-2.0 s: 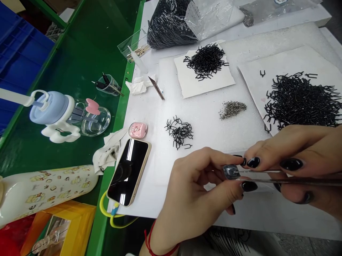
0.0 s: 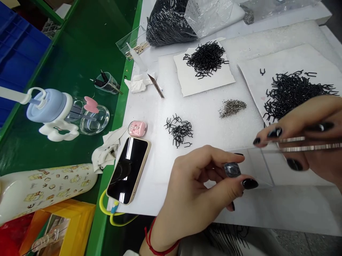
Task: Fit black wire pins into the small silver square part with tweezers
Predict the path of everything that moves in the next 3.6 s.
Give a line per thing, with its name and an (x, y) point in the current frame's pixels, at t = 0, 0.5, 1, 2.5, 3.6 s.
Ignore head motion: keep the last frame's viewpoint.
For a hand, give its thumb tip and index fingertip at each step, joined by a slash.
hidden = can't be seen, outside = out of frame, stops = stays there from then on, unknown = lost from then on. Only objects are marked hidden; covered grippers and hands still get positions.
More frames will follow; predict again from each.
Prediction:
small silver square part: (232, 169) (240, 175) (244, 177) (239, 167) (236, 165)
silver metal tweezers: (226, 143) (164, 111) (156, 135) (148, 128) (148, 128)
left hand: (253, 185)/(242, 165) (260, 195)/(258, 176) (265, 203)/(264, 177) (248, 174)/(251, 174) (245, 172)/(246, 177)

